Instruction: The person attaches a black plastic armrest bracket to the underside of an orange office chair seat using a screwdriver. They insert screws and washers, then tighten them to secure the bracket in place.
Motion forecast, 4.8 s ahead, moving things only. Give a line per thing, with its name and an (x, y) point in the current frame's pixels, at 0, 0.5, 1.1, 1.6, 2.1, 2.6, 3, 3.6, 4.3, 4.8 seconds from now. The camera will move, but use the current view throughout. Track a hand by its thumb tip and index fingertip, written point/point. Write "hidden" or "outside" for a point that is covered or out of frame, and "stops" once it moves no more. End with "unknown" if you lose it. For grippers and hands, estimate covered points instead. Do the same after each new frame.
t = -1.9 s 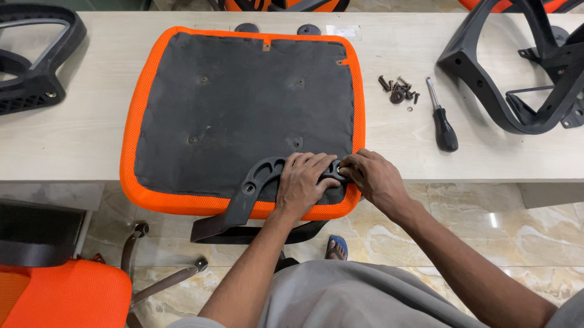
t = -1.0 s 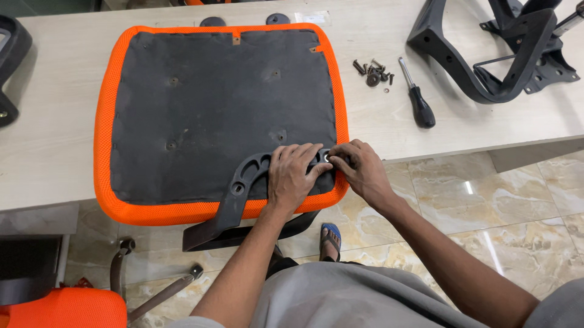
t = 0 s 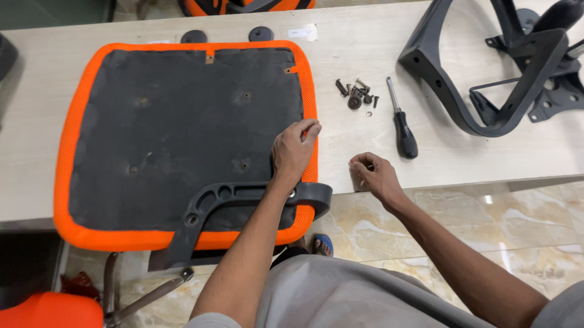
black plastic armrest bracket: (206, 200) (206, 200) (206, 200) (206, 200) (206, 200) (187, 208) (191, 202) stops
metal screw with washer: (292, 193) (292, 193) hidden hidden hidden (268, 205) (266, 199) stops
left hand: (319, 125)/(315, 121) (326, 114)/(323, 115) (321, 114)/(318, 118) (322, 113)/(319, 117) (305, 108)/(303, 103) (241, 170)/(240, 167) (241, 173)/(241, 168) (244, 176)/(246, 174) stops
right hand: (354, 164)/(353, 167) (353, 125)/(353, 119) (336, 102)/(339, 95) (340, 96)/(341, 93) (327, 129)/(322, 122) (274, 208)/(271, 201) (276, 207)/(268, 198) (271, 207)/(271, 197) (271, 206)/(272, 195) (271, 202)/(269, 196)

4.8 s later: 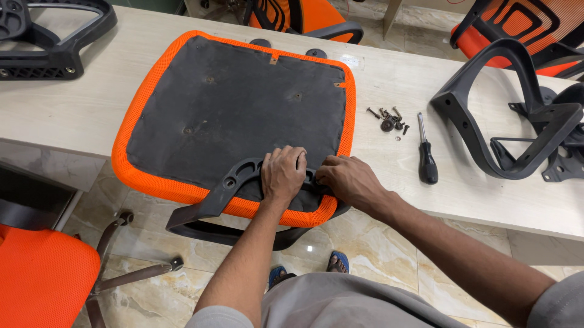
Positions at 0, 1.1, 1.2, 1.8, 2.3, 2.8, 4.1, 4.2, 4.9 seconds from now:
black-handled screwdriver: (425, 150) (425, 150) (425, 150) (425, 150) (415, 148) (437, 144) (345, 179) (336, 179) (367, 140)
black plastic armrest bracket: (245, 170) (244, 169) (245, 169) (242, 171) (231, 173) (241, 172) stops
left hand: (301, 154)/(301, 153) (301, 153)/(300, 152) (301, 153)/(300, 153) (301, 155)/(301, 155) (316, 153)/(311, 155) (320, 154)/(317, 156) (296, 172)/(294, 166) (296, 170)/(295, 166) (300, 173)/(296, 170)
right hand: (322, 180)/(320, 177) (322, 181)/(321, 178) (319, 181)/(318, 177) (330, 178)/(327, 175) (403, 174)/(427, 160) (430, 162)/(431, 164) (339, 158)/(337, 166) (325, 161)/(328, 169) (361, 121)/(363, 146)

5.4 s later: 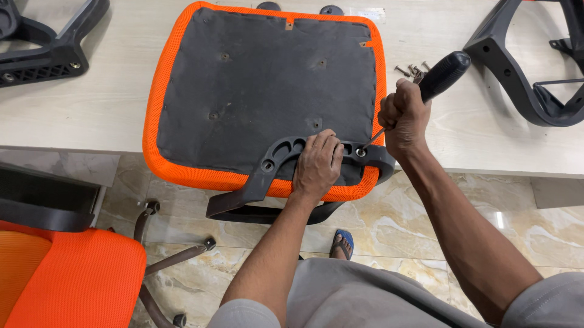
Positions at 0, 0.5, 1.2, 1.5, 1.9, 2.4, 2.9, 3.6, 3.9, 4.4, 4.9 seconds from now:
black-handled screwdriver: (415, 98) (406, 88) (397, 97) (398, 90) (415, 105) (406, 110) (385, 111) (382, 99) (381, 98) (386, 101) (392, 97)
left hand: (342, 146)/(338, 144) (343, 146)/(340, 142) (357, 135)/(354, 131) (353, 138)/(351, 135) (353, 143)/(351, 138) (352, 142)/(350, 138) (373, 146)/(370, 136) (376, 146)/(365, 146) stops
right hand: (398, 84)/(410, 107) (384, 74)/(389, 87) (377, 77)/(379, 101) (381, 76)/(388, 81) (414, 77)/(417, 86) (405, 87)/(407, 97) (372, 83)/(378, 96) (387, 61)/(376, 83) (382, 52)/(378, 84) (371, 58)/(384, 103) (374, 58)/(383, 105)

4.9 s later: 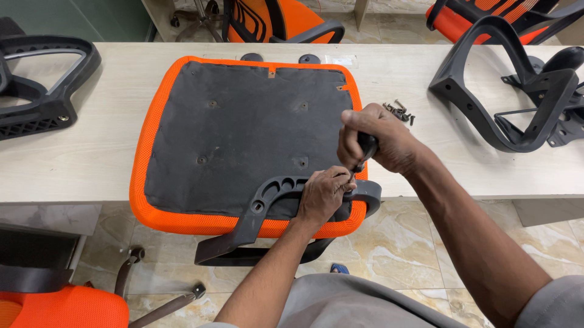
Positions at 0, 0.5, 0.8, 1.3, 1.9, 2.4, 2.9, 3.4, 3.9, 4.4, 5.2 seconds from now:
black-handled screwdriver: (363, 153) (365, 152) (374, 149) (368, 152) (362, 155) (361, 167) (368, 148) (375, 149) (399, 147) (387, 153) (359, 158)
left hand: (357, 185)/(349, 184) (357, 186)/(351, 185) (361, 186)/(352, 181) (361, 188)/(351, 183) (360, 186)/(352, 183) (355, 185)/(349, 184) (360, 185)/(350, 181) (361, 188)/(353, 181) (342, 172)/(342, 165) (343, 173)/(343, 167) (359, 184)/(348, 184)
right hand: (346, 113)/(358, 153) (360, 113)/(355, 144) (394, 88)/(385, 120) (361, 101)/(378, 138) (344, 109)/(365, 148) (338, 149)/(355, 178) (375, 98)/(374, 134) (390, 99)/(376, 132) (437, 82)/(426, 121) (414, 94)/(405, 132) (348, 112)/(364, 151)

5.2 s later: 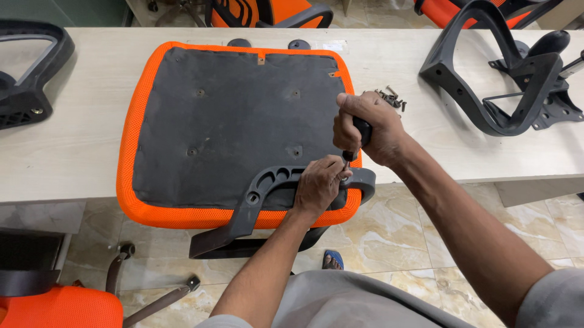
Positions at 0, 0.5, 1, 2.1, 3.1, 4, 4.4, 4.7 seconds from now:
black-handled screwdriver: (354, 143) (354, 143) (352, 141) (357, 144) (365, 140) (364, 139) (351, 145) (365, 138)
right hand: (343, 96)/(359, 137) (348, 97)/(347, 134) (349, 84)/(353, 127) (340, 103)/(369, 138) (370, 82)/(374, 120) (358, 85)/(364, 124) (323, 107)/(351, 141) (371, 79)/(373, 114)

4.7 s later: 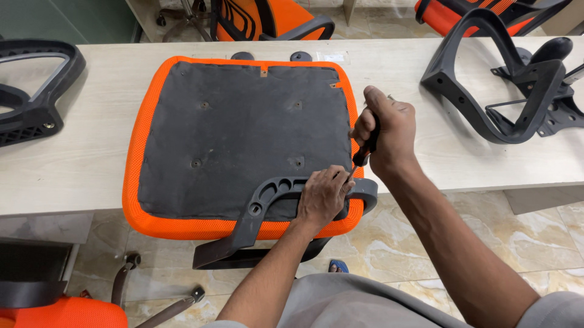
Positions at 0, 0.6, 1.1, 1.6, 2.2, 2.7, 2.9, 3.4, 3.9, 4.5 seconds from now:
black-handled screwdriver: (366, 149) (357, 153) (364, 154) (349, 152) (359, 154) (359, 152) (365, 150) (387, 157) (419, 170) (395, 158)
left hand: (355, 182)/(346, 179) (352, 182)/(343, 178) (352, 184)/(347, 177) (351, 183)/(342, 179) (353, 183)/(346, 177) (353, 186)/(344, 180) (354, 186)/(345, 178) (353, 187)/(344, 179) (358, 199)/(341, 171) (365, 195)/(347, 179)
right hand: (370, 91)/(372, 125) (350, 98)/(364, 141) (355, 118)/(372, 153) (334, 101)/(351, 137) (344, 108)/(369, 148) (358, 90)/(362, 133) (374, 88)/(376, 127) (422, 102)/(417, 142) (479, 174)/(464, 171) (430, 169)/(433, 161)

